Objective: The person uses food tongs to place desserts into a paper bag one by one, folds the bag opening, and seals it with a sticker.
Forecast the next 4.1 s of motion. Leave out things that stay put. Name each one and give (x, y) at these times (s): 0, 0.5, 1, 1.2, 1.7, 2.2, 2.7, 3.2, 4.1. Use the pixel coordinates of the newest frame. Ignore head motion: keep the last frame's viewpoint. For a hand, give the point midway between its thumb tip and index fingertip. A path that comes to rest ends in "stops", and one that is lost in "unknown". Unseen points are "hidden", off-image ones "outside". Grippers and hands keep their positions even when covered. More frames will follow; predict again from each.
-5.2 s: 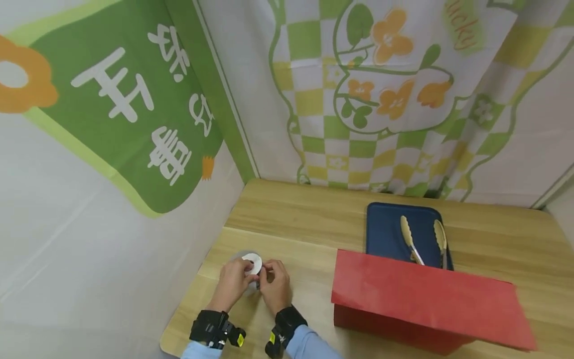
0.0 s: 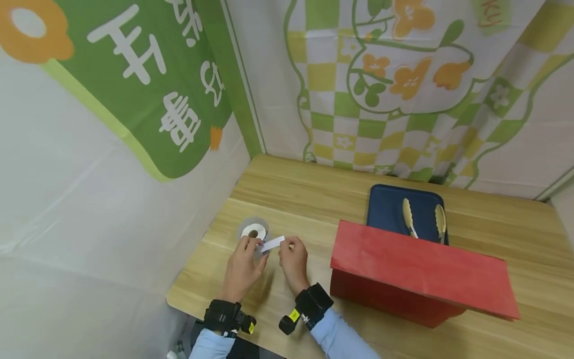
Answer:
blue sticker: (273, 243) (259, 242) (262, 253) (259, 257) (340, 282) (414, 289) (415, 276) (409, 270) (412, 268)
left hand: (257, 248) (250, 251) (258, 257) (259, 253) (316, 224) (391, 242) stops
right hand: (275, 242) (265, 239) (256, 245) (257, 252) (331, 264) (405, 269) (408, 261) (404, 258) (414, 252)

